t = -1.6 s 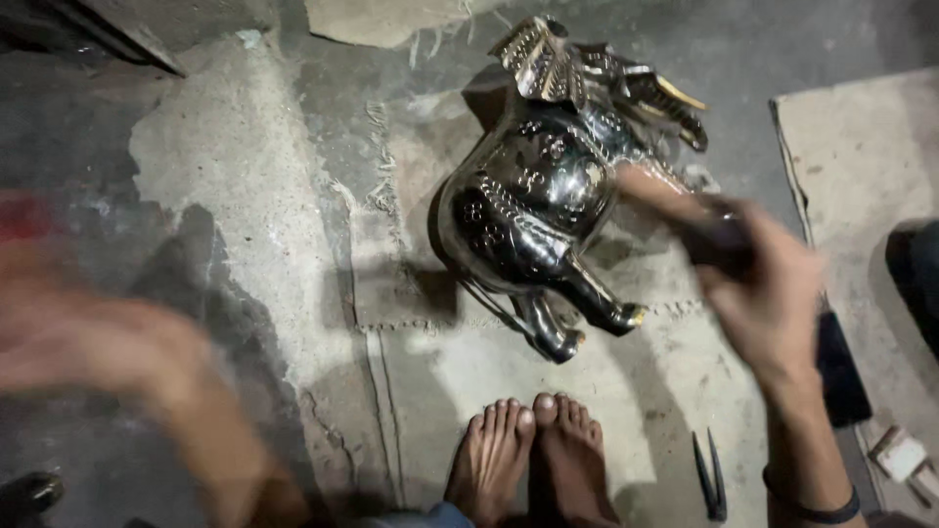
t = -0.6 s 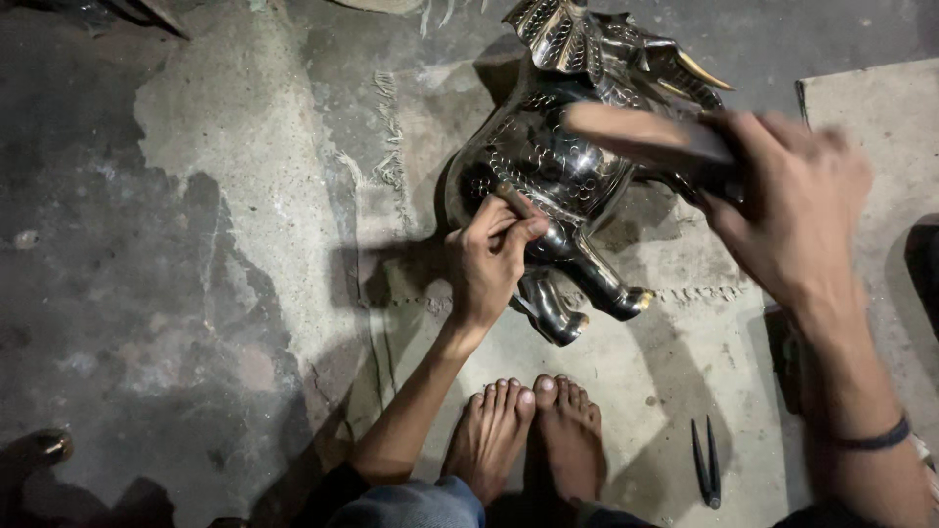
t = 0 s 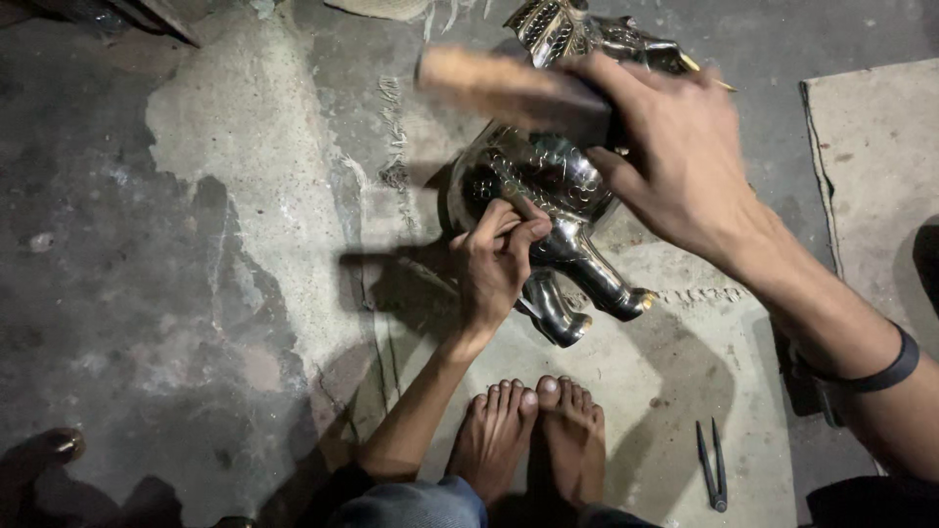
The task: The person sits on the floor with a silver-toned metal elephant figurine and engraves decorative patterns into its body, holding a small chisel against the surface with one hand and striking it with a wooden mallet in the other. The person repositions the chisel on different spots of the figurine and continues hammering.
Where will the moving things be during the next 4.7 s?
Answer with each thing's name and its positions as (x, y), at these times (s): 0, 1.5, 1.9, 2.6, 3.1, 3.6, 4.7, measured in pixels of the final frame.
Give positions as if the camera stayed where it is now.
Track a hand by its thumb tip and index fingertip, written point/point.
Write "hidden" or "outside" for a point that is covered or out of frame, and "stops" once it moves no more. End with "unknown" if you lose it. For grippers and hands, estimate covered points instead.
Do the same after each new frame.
wooden mallet stick: (536, 100) (772, 139) (650, 212) (750, 320) (794, 274) (776, 246) (734, 108)
small metal chisel: (525, 207) (574, 218) (573, 197) (571, 160) (619, 232) (622, 243) (570, 206)
left hand: (544, 204)/(543, 204) (573, 215)/(584, 195) (584, 244)/(603, 229) (580, 194)/(587, 180) (596, 239)/(630, 223) (587, 245)/(637, 225) (564, 213)/(577, 191)
right hand: (590, 155)/(580, 75) (691, 196)/(724, 137) (683, 236)/(685, 176) (687, 297)/(715, 288) (714, 286)/(724, 289) (682, 260)/(731, 236) (689, 204)/(697, 129)

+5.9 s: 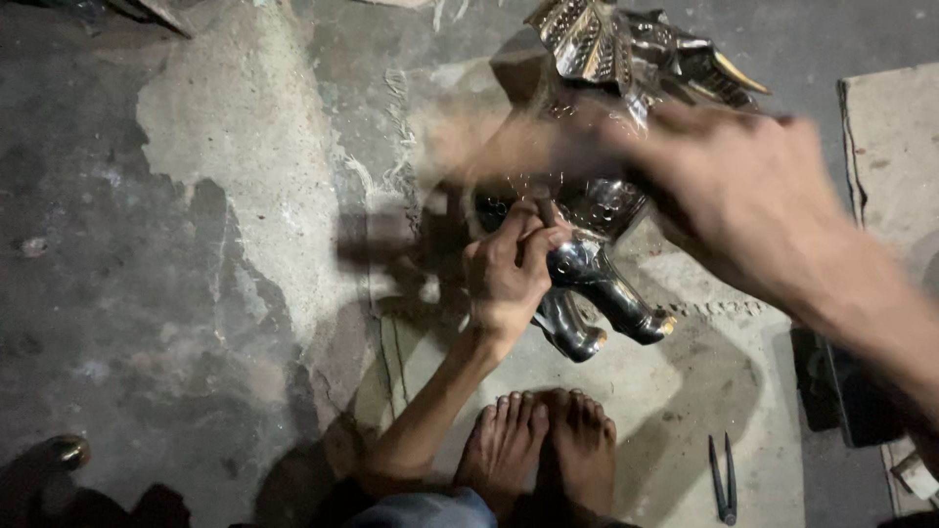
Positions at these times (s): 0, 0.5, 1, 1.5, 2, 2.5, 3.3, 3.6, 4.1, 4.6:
wooden mallet stick: (543, 150) (497, 143) (475, 204) (521, 124) (577, 168) (667, 496) outside (692, 525) outside (647, 523)
small metal chisel: (550, 217) (535, 222) (530, 231) (527, 235) (528, 232) (522, 218) (520, 211) stops
left hand: (548, 219)/(557, 214) (549, 232)/(545, 228) (549, 240)/(543, 238) (545, 243)/(540, 240) (544, 237)/(540, 238) (553, 230)/(538, 231) (553, 232)/(533, 225) stops
right hand: (664, 169)/(605, 115) (643, 161)/(555, 126) (596, 171)/(488, 142) (639, 202)/(587, 87) (678, 255)/(680, 207) (563, 419)/(570, 390) (551, 420)/(564, 388) stops

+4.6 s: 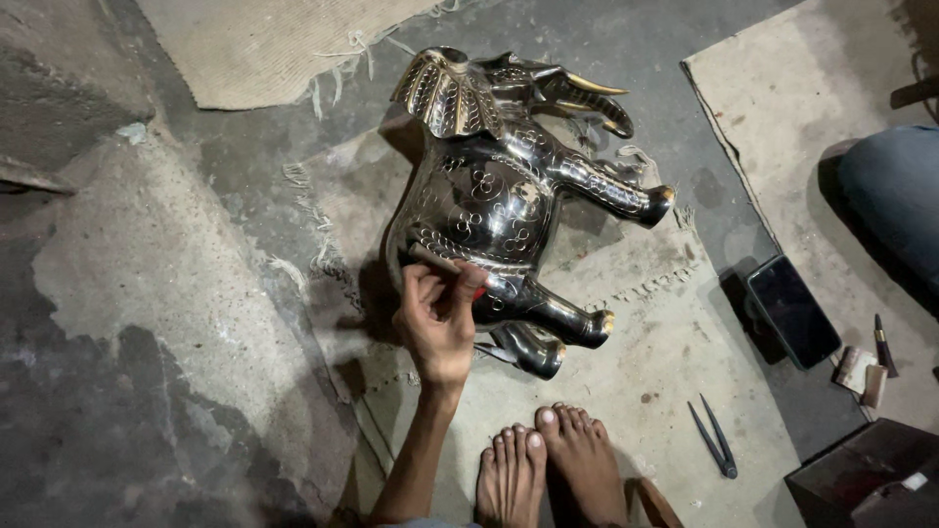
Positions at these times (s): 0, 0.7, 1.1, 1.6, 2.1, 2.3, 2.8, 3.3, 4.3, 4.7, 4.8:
wooden mallet stick: (659, 506) (543, 169) (418, 210) (442, 247) (470, 161) (486, 121) (448, 149) (496, 148) (590, 207) (611, 221) (585, 238)
small metal chisel: (440, 261) (453, 278) (449, 279) (458, 281) (464, 255) (463, 255) (471, 258) (478, 256) (525, 256) (539, 263) (506, 257)
left hand: (476, 273)/(454, 274) (477, 278)/(469, 278) (470, 280)/(465, 283) (472, 282)/(466, 272) (467, 269)/(472, 256) (468, 269)/(472, 259) (476, 270)/(477, 260) (482, 271)/(483, 252) (507, 267)/(519, 251) (501, 274)/(529, 260) (484, 265)/(504, 257)
right hand: (546, 433)/(547, 401) (568, 243)/(583, 193) (535, 155)/(497, 142) (544, 188)/(453, 184) (575, 166)/(516, 118) (585, 131)/(535, 68) (533, 191)/(477, 125) (563, 194)/(529, 111) (618, 234)/(606, 163) (628, 255)/(619, 195) (629, 265)/(620, 211)

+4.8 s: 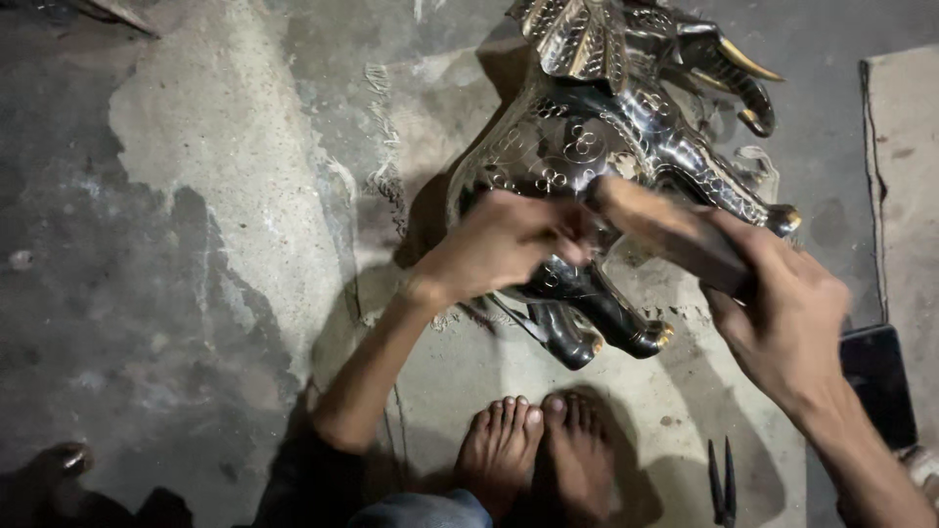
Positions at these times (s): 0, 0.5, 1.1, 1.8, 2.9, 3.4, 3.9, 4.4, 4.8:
wooden mallet stick: (678, 238) (726, 162) (499, 269) (497, 207) (681, 132) (817, 152) (863, 245) (799, 320) (752, 316)
small metal chisel: (580, 232) (524, 247) (530, 246) (536, 244) (581, 223) (611, 235) (631, 251) (640, 273) (594, 208)
left hand: (552, 233)/(578, 231) (542, 258)/(536, 250) (546, 261)/(530, 269) (550, 250)/(546, 241) (576, 243)/(578, 229) (593, 255)/(608, 227) (600, 265)/(634, 237) (594, 270)/(644, 255) (589, 228)/(614, 214)
right hand: (718, 283)/(734, 219) (698, 252)/(731, 219) (675, 220)/(523, 188) (647, 191)/(547, 155) (734, 253)/(690, 152) (722, 265)/(747, 183) (720, 295)/(779, 242) (720, 333)/(777, 297) (710, 349)/(753, 328)

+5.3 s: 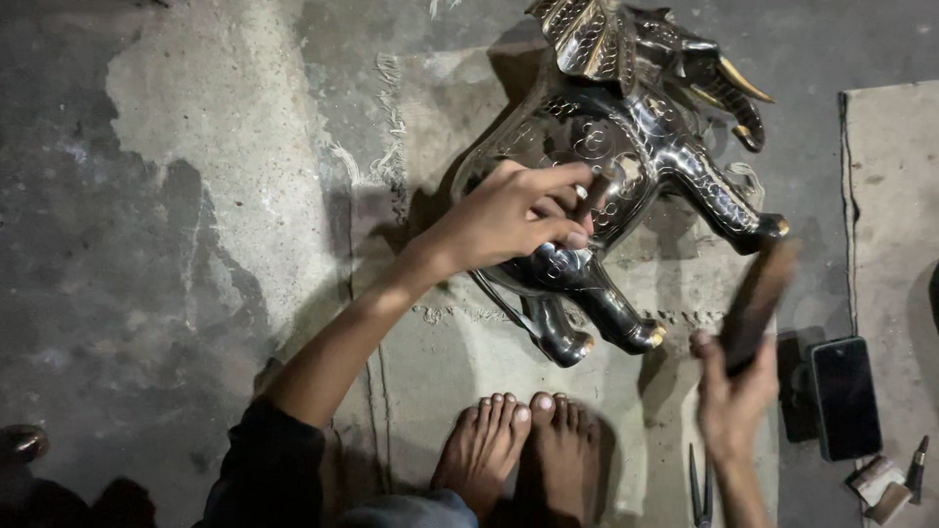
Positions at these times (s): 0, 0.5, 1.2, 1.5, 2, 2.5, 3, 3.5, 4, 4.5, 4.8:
wooden mallet stick: (754, 308) (780, 242) (680, 168) (713, 127) (674, 118) (580, 105) (515, 160) (502, 149) (476, 214) (479, 210) (474, 234)
small metal chisel: (593, 199) (628, 224) (598, 199) (588, 198) (570, 199) (550, 202) (532, 212) (523, 216) (514, 236) (507, 237) (506, 249)
left hand: (582, 231)/(602, 188) (591, 240)/(626, 209) (572, 219)/(595, 191) (569, 215)/(581, 193) (560, 218)/(568, 192) (550, 218)/(551, 208) (545, 217)/(540, 213) (544, 225)/(539, 225) (535, 232)/(533, 233) (544, 231)/(523, 227) (545, 238)/(528, 234)
right hand: (708, 339)/(733, 331) (737, 278)/(785, 262) (713, 219)/(753, 175) (714, 214)/(726, 151) (698, 198)/(683, 122) (669, 172)/(624, 94) (653, 158)/(563, 101) (659, 160)/(547, 110) (620, 186)/(481, 149) (600, 205)/(462, 164) (568, 218)/(455, 171)

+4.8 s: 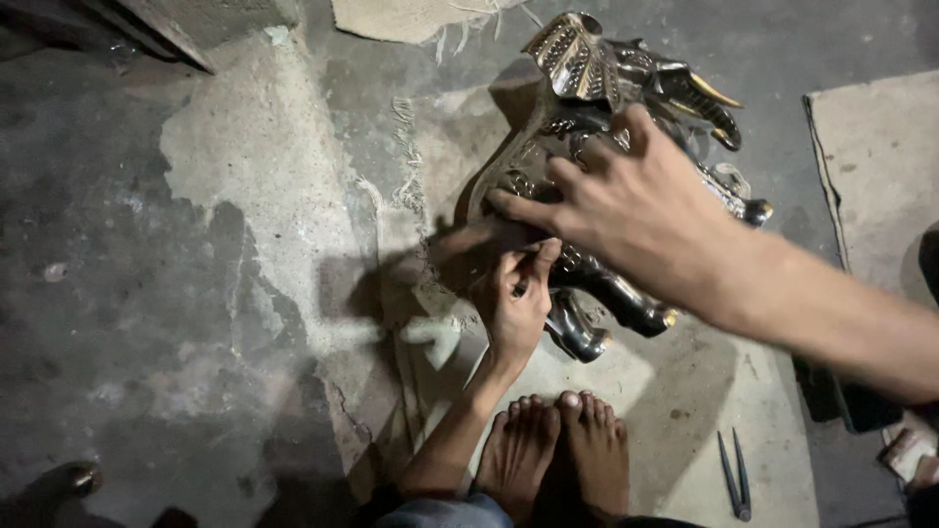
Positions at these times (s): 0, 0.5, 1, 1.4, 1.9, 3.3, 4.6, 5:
wooden mallet stick: (499, 235) (458, 232) (575, 246) (775, 308) (771, 315) (799, 401) (873, 422) (870, 515)
small metal chisel: (525, 248) (525, 251) (502, 251) (486, 251) (664, 280) (391, 308) hidden (662, 233)
left hand: (559, 235)/(543, 234) (565, 232)/(540, 226) (535, 257)/(531, 240) (516, 271)/(506, 251) (649, 299)/(675, 271) (418, 310)/(393, 289) (147, 414)/(79, 408) (645, 265)/(668, 226)
right hand: (576, 215)/(480, 182) (581, 221)/(487, 179) (680, 243)/(606, 193) (717, 309)/(733, 306) (708, 328)/(726, 330) (575, 316)/(639, 288) (780, 425)/(840, 443) (883, 488)/(892, 495)

